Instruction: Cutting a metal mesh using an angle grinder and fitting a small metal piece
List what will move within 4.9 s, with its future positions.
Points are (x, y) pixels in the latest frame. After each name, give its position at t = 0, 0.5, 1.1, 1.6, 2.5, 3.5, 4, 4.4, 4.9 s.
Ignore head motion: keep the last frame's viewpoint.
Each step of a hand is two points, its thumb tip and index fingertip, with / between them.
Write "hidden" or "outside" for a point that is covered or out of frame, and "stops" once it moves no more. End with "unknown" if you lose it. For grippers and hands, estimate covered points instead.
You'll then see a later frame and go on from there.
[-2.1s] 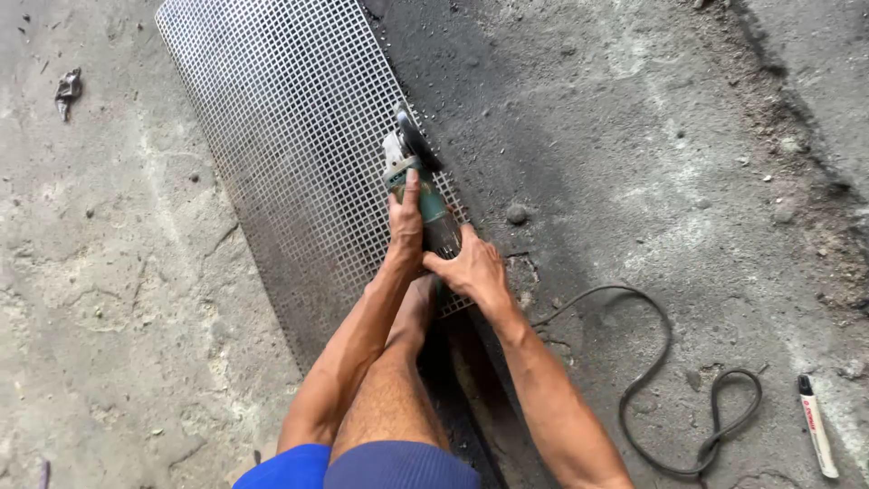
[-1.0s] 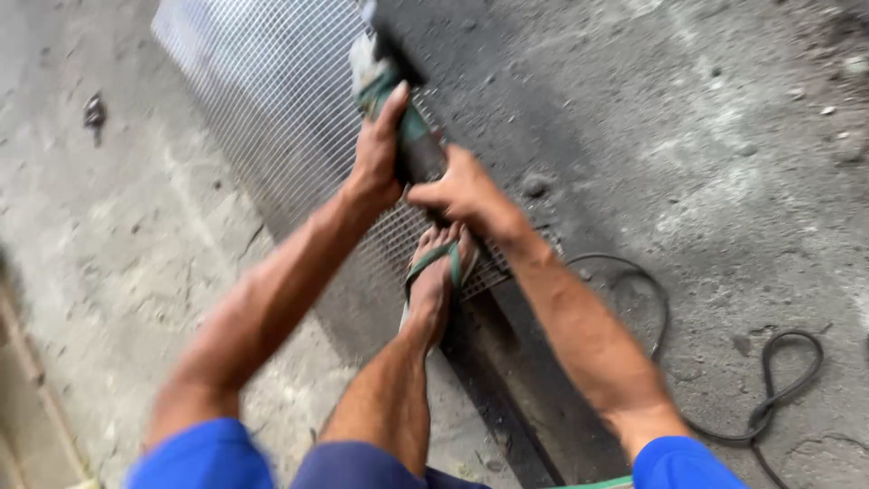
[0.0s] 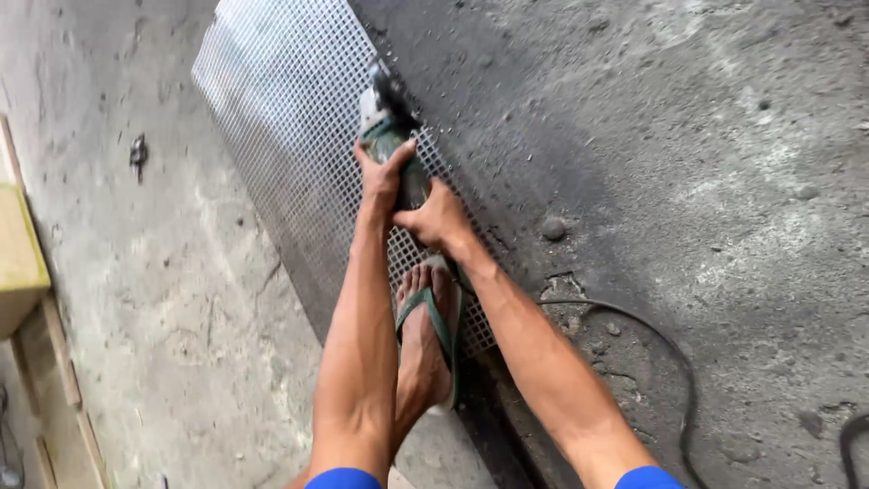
teal corded angle grinder: (392, 144) (392, 145) (387, 153) (393, 154) (390, 158) (391, 149) (390, 155) (389, 158) (390, 162)
left hand: (424, 136)/(370, 128) (416, 138)/(375, 134) (404, 149)/(367, 149) (411, 146)/(372, 145) (418, 146)/(375, 146) (416, 142)/(372, 142) (418, 146)/(373, 146) (416, 152)/(372, 150) (412, 156)/(372, 155)
right hand: (392, 222)/(415, 200) (395, 214)/(415, 196) (393, 218)/(415, 203) (388, 218)/(410, 208) (388, 223)/(409, 211) (391, 215)/(409, 205) (388, 221)/(408, 210) stops

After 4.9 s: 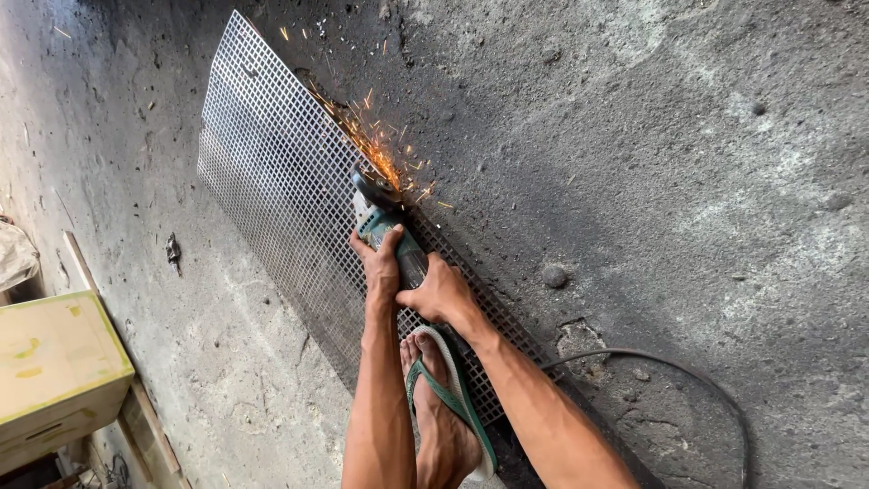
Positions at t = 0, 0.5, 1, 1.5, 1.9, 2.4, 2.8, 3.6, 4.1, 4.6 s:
teal corded angle grinder: (387, 230) (389, 233) (393, 234) (397, 234) (400, 237) (401, 241) (403, 243) (410, 248) stops
left hand: (408, 220)/(368, 221) (414, 225)/(371, 225) (415, 227)/(371, 227) (422, 228)/(379, 229) (421, 230)/(379, 230) (422, 234)/(378, 235) (427, 236)/(383, 236) (430, 243)/(388, 242) (432, 244)/(390, 244) (440, 246)/(394, 246)
right hand: (399, 299)/(419, 278) (401, 305)/(421, 283) (402, 309)/(422, 287) (407, 308)/(426, 287) (410, 309)/(430, 287) (412, 315)/(431, 292) (413, 317)/(431, 296) (421, 323)/(438, 300) stops

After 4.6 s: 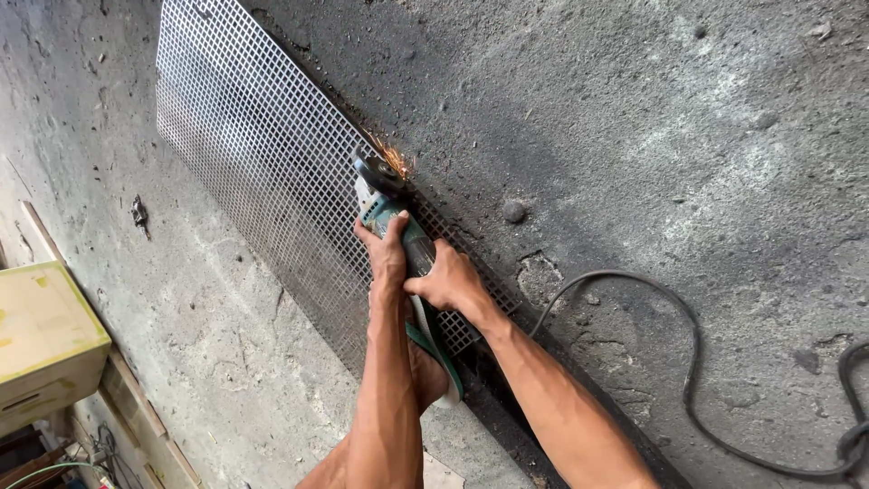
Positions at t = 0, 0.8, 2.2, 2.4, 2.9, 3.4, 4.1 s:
teal corded angle grinder: (392, 215) (396, 219) (404, 227) (404, 228) (407, 230) (411, 233) (413, 234)
left hand: (415, 207)/(370, 211) (418, 213)/(372, 216) (422, 226)/(376, 226) (424, 227)/(378, 227) (428, 227)/(381, 229) (426, 229)/(384, 233) (428, 235)/(383, 235)
right hand: (408, 289)/(424, 267) (410, 294)/(428, 272) (420, 302)/(438, 281) (421, 304)/(438, 283) (424, 305)/(440, 284) stops

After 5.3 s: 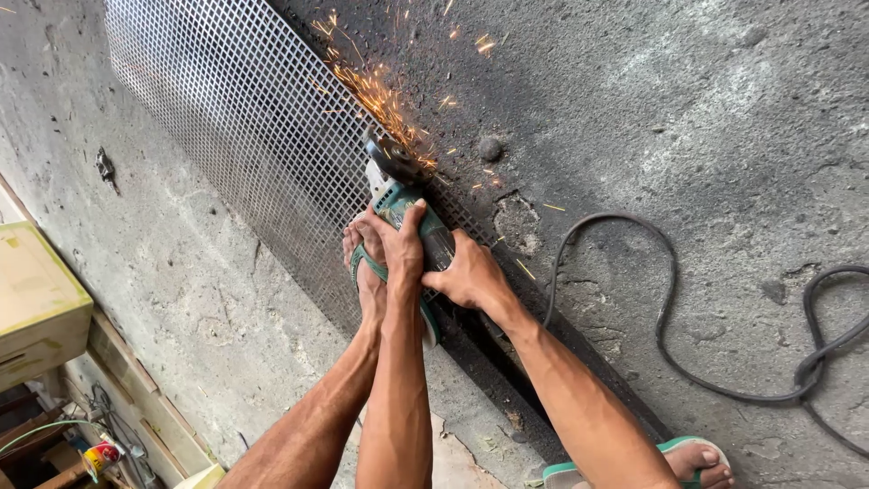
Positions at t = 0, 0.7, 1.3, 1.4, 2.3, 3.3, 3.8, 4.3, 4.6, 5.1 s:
teal corded angle grinder: (406, 204) (408, 203) (410, 208) (417, 205) (420, 210) (427, 213) (428, 216) (433, 218) (428, 218) (440, 222)
left hand: (423, 198)/(377, 198) (425, 202)/(376, 200) (433, 209)/(384, 207) (372, 229)/(398, 249) (443, 207)/(389, 204) (386, 225)/(345, 198) (428, 251)/(352, 207) (431, 249)/(353, 203) (451, 218)/(395, 211) (411, 247)/(350, 194)
right hand: (423, 281)/(443, 257) (426, 284)/(444, 258) (429, 289)/(448, 262) (434, 284)/(452, 259) (437, 293)/(456, 264) (448, 296)/(463, 264) (447, 301)/(463, 268) (451, 302)/(467, 269) (449, 303)/(465, 271) (457, 306)/(475, 275)

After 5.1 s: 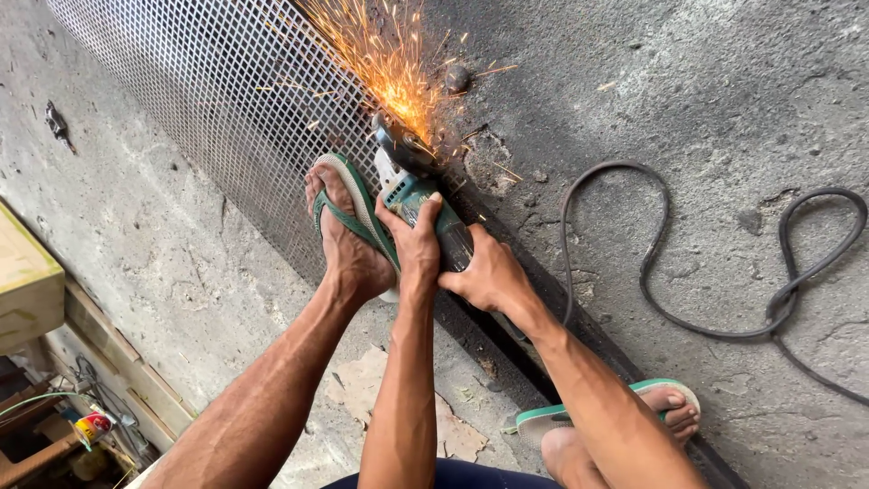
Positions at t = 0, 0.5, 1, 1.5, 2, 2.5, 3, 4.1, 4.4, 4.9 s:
teal corded angle grinder: (418, 196) (414, 197) (423, 205) (427, 205) (425, 207) (429, 212) (429, 217) (433, 222) (433, 223) (427, 219)
left hand: (390, 222)/(319, 168) (436, 196)/(383, 193) (383, 218)/(322, 161) (378, 218)/(319, 159) (449, 204)/(394, 201) (453, 211)/(395, 203) (369, 218)/(317, 156) (364, 217)/(309, 154) (360, 218)/(309, 152) (371, 214)/(311, 157)
right hand: (440, 282)/(458, 250) (439, 284)/(452, 254) (450, 291)/(464, 260) (451, 294)/(465, 262) (448, 294)/(463, 261) (455, 301)/(470, 268) (457, 303)/(468, 273) (455, 311)/(470, 280) (454, 311)/(469, 280) (447, 307)/(464, 277)

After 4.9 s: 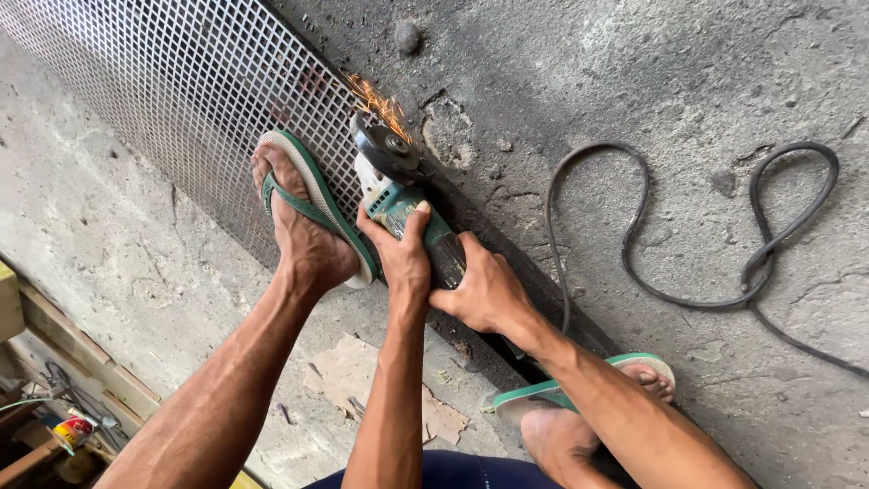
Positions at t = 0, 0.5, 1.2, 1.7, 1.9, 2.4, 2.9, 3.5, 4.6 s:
teal corded angle grinder: (405, 206) (416, 214) (414, 216) (394, 205) (415, 211) (415, 227) (417, 230) (409, 231) (623, 294)
left hand: (344, 205)/(267, 151) (335, 194)/(271, 138) (321, 174)/(288, 151) (380, 198)/(286, 144) (338, 195)/(274, 143) (295, 160)/(299, 169) (278, 162)/(306, 193) (365, 222)/(275, 168) (408, 274)/(399, 250)
right hand: (434, 297)/(450, 262) (440, 310)/(458, 274) (443, 310)/(460, 276) (432, 303)/(440, 259) (450, 307)/(464, 267) (448, 320)/(463, 282) (451, 322)/(463, 285) (450, 321)/(459, 281) (692, 460)/(671, 346)

